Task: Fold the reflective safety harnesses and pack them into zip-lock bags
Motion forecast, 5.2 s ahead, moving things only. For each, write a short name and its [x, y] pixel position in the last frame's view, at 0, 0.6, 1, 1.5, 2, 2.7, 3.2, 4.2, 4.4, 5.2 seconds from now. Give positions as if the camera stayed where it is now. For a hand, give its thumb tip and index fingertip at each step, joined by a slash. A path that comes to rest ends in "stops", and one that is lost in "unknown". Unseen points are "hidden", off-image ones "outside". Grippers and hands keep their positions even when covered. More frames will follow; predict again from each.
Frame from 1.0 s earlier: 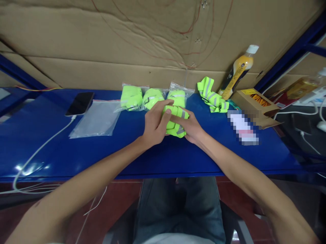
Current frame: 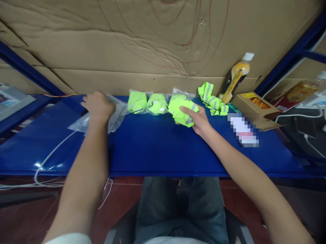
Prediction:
neon yellow reflective harness: [185, 113] [191, 118] [194, 115] [195, 115] [193, 119] [189, 117] [184, 121] [182, 117] [181, 117] [181, 119]
clear zip-lock bag: [124, 122] [157, 120] [155, 123] [159, 123] [157, 127] [155, 121] [157, 123] [152, 118] [151, 118] [164, 120]
right hand: [180, 106]/[182, 105] [192, 115]/[184, 106] [195, 113]/[187, 105] [196, 113]/[187, 105] [189, 119]/[183, 111] [182, 118]/[180, 108] [176, 124]/[178, 118] [172, 116]/[178, 112] [172, 118]/[177, 113] [173, 120]/[177, 116]

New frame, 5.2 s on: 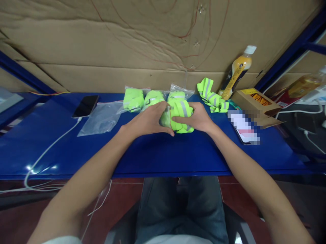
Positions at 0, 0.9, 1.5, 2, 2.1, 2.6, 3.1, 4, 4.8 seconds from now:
neon yellow reflective harness: [180, 117] [177, 117] [173, 117] [176, 118] [175, 117] [174, 118] stops
clear zip-lock bag: [162, 119] [149, 119] [151, 118] [149, 117] [155, 118] [144, 117] [154, 118] [162, 121] [160, 119]
left hand: [174, 135]/[169, 113] [169, 126]/[171, 115] [168, 125]/[166, 113] [171, 134]/[172, 111] [172, 137]/[173, 108] [173, 137]/[174, 102] [177, 136]/[170, 102] [171, 135]/[167, 113] [168, 132]/[165, 114]
right hand: [172, 118]/[177, 114] [178, 103]/[180, 92] [167, 131]/[169, 109] [170, 130]/[174, 109] [170, 129]/[175, 109] [165, 131]/[173, 112] [163, 123]/[175, 112] [167, 119]/[173, 113] [165, 118]/[173, 116]

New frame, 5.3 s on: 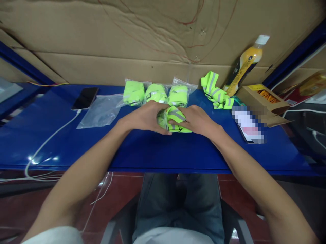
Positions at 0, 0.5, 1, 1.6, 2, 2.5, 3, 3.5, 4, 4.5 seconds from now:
neon yellow reflective harness: [174, 119] [174, 113] [172, 118] [174, 108] [173, 108] [173, 110] [164, 100] [160, 102] [155, 110] [159, 106]
clear zip-lock bag: [161, 119] [160, 115] [163, 119] [155, 112] [151, 111] [151, 111] [159, 102] [158, 104] [152, 106] [156, 106]
left hand: [171, 134]/[165, 120] [172, 129]/[167, 110] [176, 131]/[171, 111] [172, 121]/[171, 105] [170, 117]/[169, 104] [170, 118]/[170, 101] [172, 110]/[166, 92] [169, 109]/[167, 95] [161, 109]/[164, 97] [156, 83]/[162, 88]
right hand: [170, 122]/[178, 118] [172, 109]/[173, 107] [174, 115]/[170, 116] [175, 103]/[173, 95] [172, 108]/[171, 103] [169, 113]/[168, 109] [172, 103]/[172, 97] [159, 105]/[161, 109] [150, 124]/[148, 114] [150, 67]/[169, 79]

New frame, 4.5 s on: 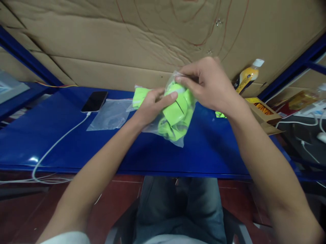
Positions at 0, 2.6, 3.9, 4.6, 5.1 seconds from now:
neon yellow reflective harness: [176, 113] [183, 124] [182, 131] [179, 122] [180, 113]
clear zip-lock bag: [174, 113] [181, 122] [180, 130] [178, 120] [180, 110]
right hand: [172, 81]/[188, 92] [189, 107]/[189, 107] [183, 114]/[187, 116] [184, 105]/[186, 104] [188, 104]/[188, 108]

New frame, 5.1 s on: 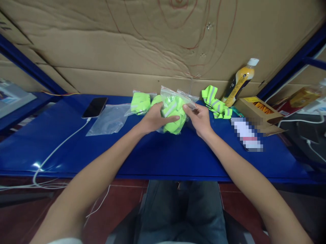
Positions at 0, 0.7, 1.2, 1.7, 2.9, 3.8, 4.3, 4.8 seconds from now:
neon yellow reflective harness: [173, 115] [171, 117] [146, 88] [150, 99] [153, 97] [147, 93] stops
clear zip-lock bag: [173, 113] [171, 115] [146, 88] [150, 99] [153, 96] [147, 92] stops
neon yellow reflective harness: [216, 104] [216, 104] [216, 104] [216, 104] [216, 104] [188, 93] [189, 88] [181, 93]
left hand: [181, 119]/[175, 110] [179, 111]/[173, 109] [158, 85]/[139, 77] [161, 90]/[159, 85] [168, 97]/[167, 89] [191, 96]/[186, 94] [183, 91]/[175, 92] [166, 78]/[165, 95]
right hand: [182, 106]/[183, 110] [183, 104]/[181, 107] [182, 104]/[180, 112] [182, 106]/[180, 114] [189, 107]/[194, 95] [198, 85]/[196, 89] [207, 87]/[203, 90] [209, 81]/[205, 91]

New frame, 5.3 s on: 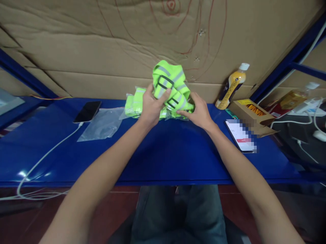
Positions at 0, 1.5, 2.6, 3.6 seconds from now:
neon yellow reflective harness: [172, 89] [177, 118] [183, 109] [185, 89]
left hand: [170, 87]/[163, 83] [177, 105]/[170, 86] [175, 109]/[171, 96] [162, 78]/[163, 73]
right hand: [177, 111]/[182, 98] [192, 97]/[187, 90] [189, 95]/[189, 97] [188, 65]/[189, 70]

